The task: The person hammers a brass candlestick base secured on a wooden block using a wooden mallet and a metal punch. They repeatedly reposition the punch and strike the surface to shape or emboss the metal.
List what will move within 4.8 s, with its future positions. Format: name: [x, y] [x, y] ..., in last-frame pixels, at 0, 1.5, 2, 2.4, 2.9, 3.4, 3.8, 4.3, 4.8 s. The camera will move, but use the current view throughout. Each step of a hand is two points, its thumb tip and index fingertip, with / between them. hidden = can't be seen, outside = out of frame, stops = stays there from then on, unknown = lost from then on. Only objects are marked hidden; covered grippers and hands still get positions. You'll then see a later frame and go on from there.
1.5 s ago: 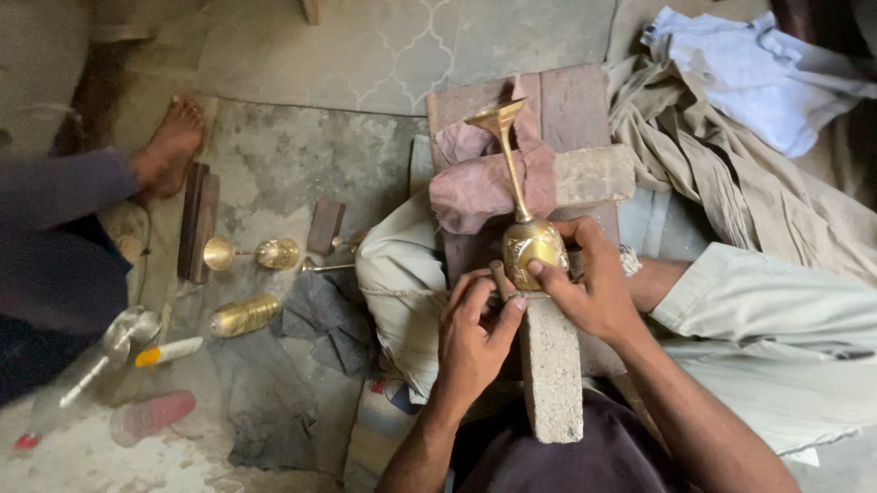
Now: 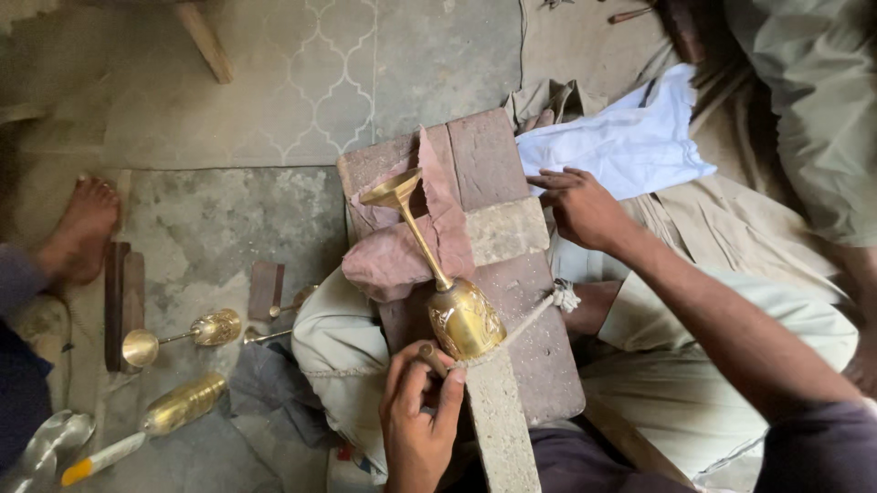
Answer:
metal punch: [434, 362] [442, 357] [444, 363] [438, 360] [409, 369] [396, 375] [372, 362] [376, 305] [410, 285]
flat wooden mallet: [633, 445] [633, 445] [633, 445] [633, 445] [633, 445] [633, 445] [633, 445] [650, 384] [763, 286]
white cloth: [623, 147] [600, 172] [594, 184] [586, 147] [607, 166] [585, 187] [509, 294] stops
left hand: [458, 371]/[448, 365] [458, 373]/[450, 366] [460, 377]/[450, 370] [453, 373]/[444, 366] [426, 383]/[420, 372] [415, 385]/[408, 372] [400, 369]/[390, 362] [409, 319]/[391, 298] [443, 298]/[432, 289]
right hand: [560, 218]/[539, 205] [583, 239]/[575, 228] [572, 113]/[576, 108] [569, 190]/[575, 177] [614, 297]/[624, 282] [572, 246]/[565, 233] [630, 355]/[636, 351] [673, 398]/[689, 380] [743, 325]/[780, 274]

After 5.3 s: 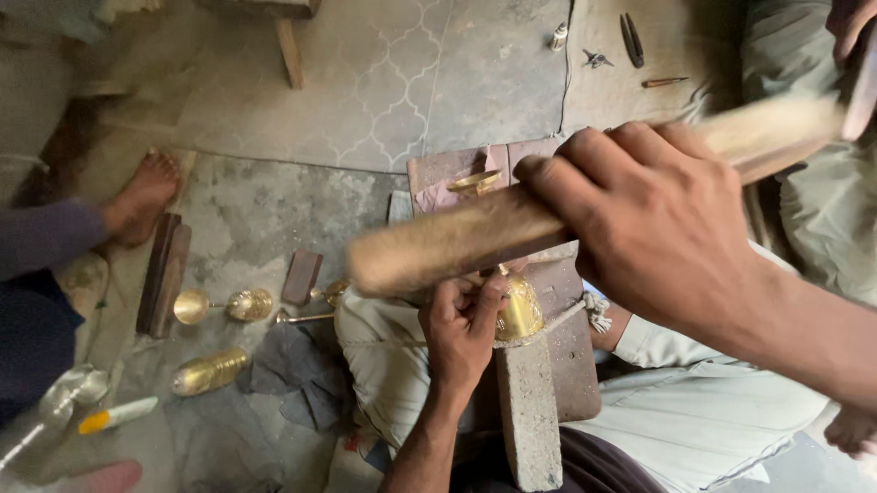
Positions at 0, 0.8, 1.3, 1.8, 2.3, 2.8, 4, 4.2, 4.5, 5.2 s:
metal punch: [481, 265] [481, 270] [499, 286] [511, 282] [508, 263] [506, 242] [545, 270] [530, 278] [520, 279] [475, 261]
flat wooden mallet: [589, 199] [621, 170] [690, 199] [741, 184] [741, 207] [706, 369] [725, 230] [720, 218] [721, 226] [657, 260]
left hand: [499, 282]/[486, 291] [517, 283]/[499, 291] [526, 290]/[509, 294] [535, 293]/[516, 290] [547, 291]/[532, 270] [527, 269]/[516, 239] [510, 285]/[533, 270] [500, 291]/[522, 279] [519, 300]/[517, 272] [498, 271]/[491, 267]
right hand: [571, 189]/[542, 159] [647, 204]/[621, 153] [657, 218]/[626, 162] [675, 229]/[680, 169] [707, 258]/[711, 213] [676, 375]/[701, 377] [694, 283]/[708, 239] [689, 274]/[707, 241] [730, 276]/[707, 227] [700, 276]/[683, 225]

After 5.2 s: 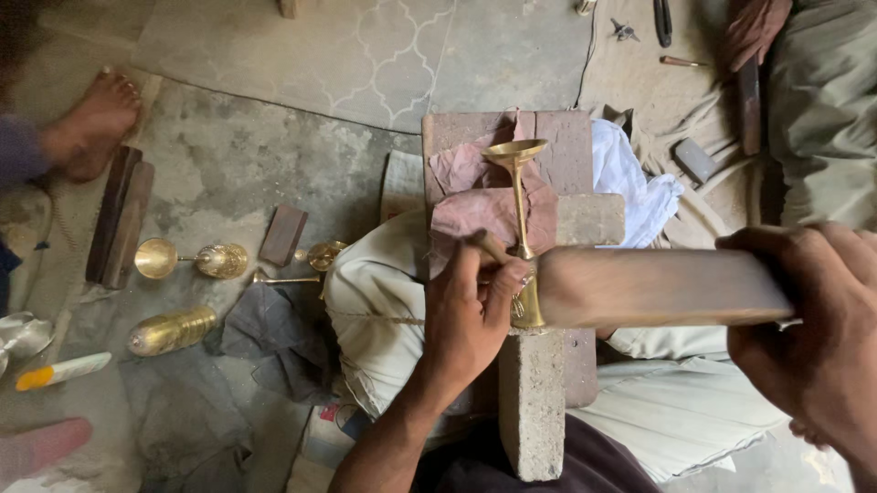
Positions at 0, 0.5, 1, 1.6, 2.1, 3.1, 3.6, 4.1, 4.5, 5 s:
metal punch: [495, 251] [533, 238] [532, 244] [527, 260] hidden hidden [486, 246] [543, 243] [545, 252] [552, 267]
flat wooden mallet: [740, 288] [744, 174] [722, 172] [717, 202] [721, 231] [713, 288] [772, 277] [772, 176] [686, 194] [720, 239]
left hand: [521, 266]/[510, 259] [553, 260]/[530, 237] [552, 269]/[526, 245] [550, 278]/[523, 264] [548, 298]/[526, 275] [530, 317]/[514, 304] [522, 259]/[499, 262] [563, 268]/[538, 249] [565, 277]/[539, 257] [564, 288]/[543, 273]
right hand: [743, 298]/[737, 242] [698, 199]/[734, 145] [691, 192]/[705, 157] [676, 203]/[696, 164] [689, 227]/[703, 193] [710, 297]/[702, 260] [704, 298]/[732, 263] [696, 227]/[727, 174] [667, 225]/[689, 189] [701, 242]/[723, 195]

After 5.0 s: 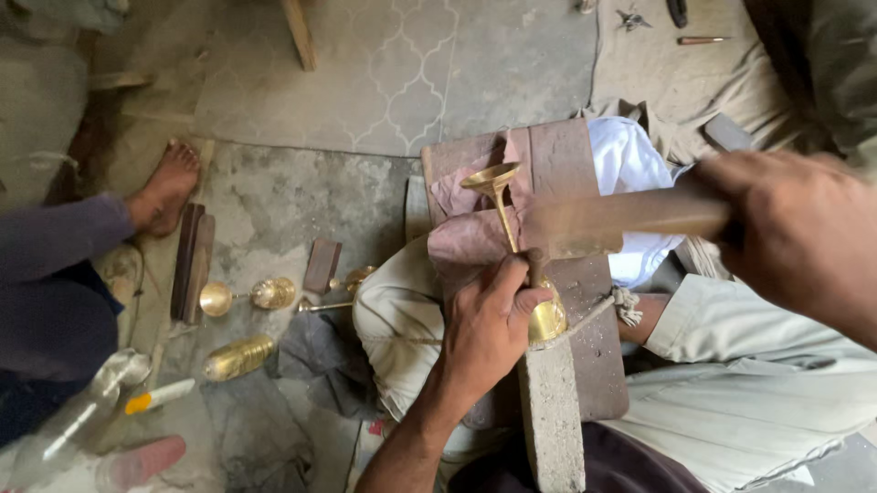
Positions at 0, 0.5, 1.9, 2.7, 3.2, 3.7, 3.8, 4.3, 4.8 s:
metal punch: [536, 268] [550, 281] hidden hidden [514, 306] [505, 302] [503, 301] [495, 297] [563, 279]
flat wooden mallet: [713, 212] [729, 231] [784, 339] [687, 279] [654, 236] [691, 272] [702, 281] [762, 304] [802, 284]
left hand: [550, 287]/[529, 274] [524, 297]/[549, 269] [513, 314]/[523, 303] [542, 322]/[526, 317] [537, 314]/[519, 305] [543, 315]/[531, 308] [541, 323]/[533, 308] [524, 305]/[513, 303] [573, 301]/[561, 266]
right hand: [694, 218]/[707, 166] [702, 237]/[712, 213] [735, 346]/[761, 340] [654, 276]/[648, 254] [677, 255]/[668, 219] [679, 268]/[686, 232] [691, 277]/[692, 251] [806, 323]/[785, 280] [750, 293]/[795, 284]

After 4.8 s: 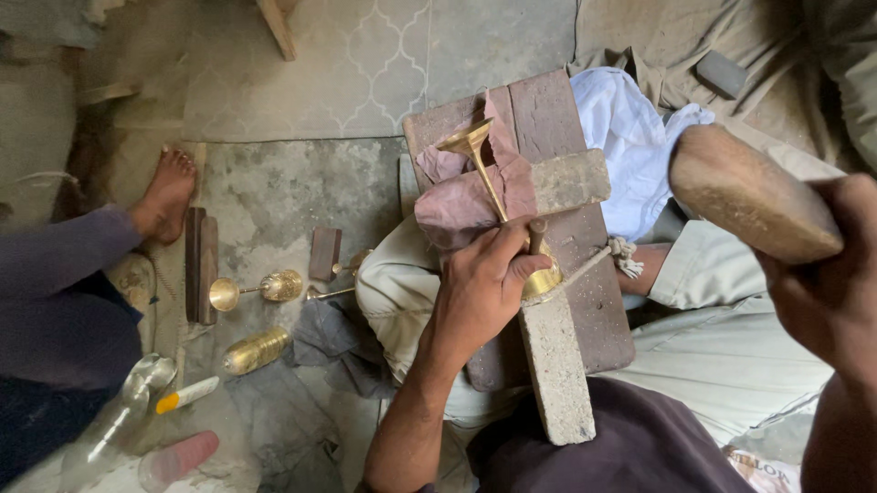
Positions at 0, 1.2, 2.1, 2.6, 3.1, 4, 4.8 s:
metal punch: [536, 238] [546, 270] [504, 264] [506, 294] [547, 256] [588, 243] [563, 250]
flat wooden mallet: [788, 219] [743, 284] [734, 253] [714, 234] [729, 228] [794, 279] [740, 209]
left hand: [548, 259]/[533, 225] [529, 285]/[545, 257] [535, 269]/[511, 259] [537, 270]/[522, 268] [559, 273]/[547, 234] [568, 270]/[586, 229] [552, 276]/[551, 238]
right hand: [736, 234]/[781, 219] [717, 307]/[733, 255] [741, 295]/[753, 222] [708, 224]/[678, 179] [752, 254]/[737, 196] [747, 318]/[774, 276] [748, 227]/[723, 166]

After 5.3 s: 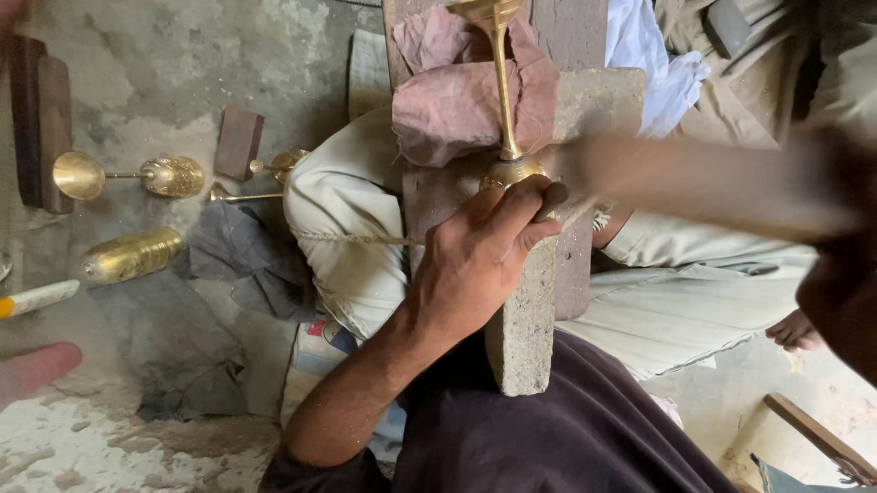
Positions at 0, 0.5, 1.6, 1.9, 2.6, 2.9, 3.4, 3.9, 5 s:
metal punch: [550, 203] [589, 205] hidden hidden hidden hidden [510, 202] hidden [610, 193]
flat wooden mallet: [767, 192] [791, 179] [681, 180] [647, 198] [658, 195] [700, 186] [799, 153] [695, 176] outside
left hand: [559, 231]/[550, 186] [569, 222]/[585, 194] [525, 214]/[511, 227] [525, 226]/[507, 218] [526, 226]/[510, 230] [537, 230]/[515, 219] [542, 222]/[514, 200] [540, 227]/[522, 214] [570, 210]/[627, 171]
right hand: [789, 229]/[801, 146] [792, 228]/[796, 141] [762, 221]/[730, 121] [739, 231]/[693, 128] [751, 220]/[690, 119] [800, 191]/[727, 124] [826, 203]/[820, 107] [770, 181]/[733, 87] [779, 220]/[845, 184]

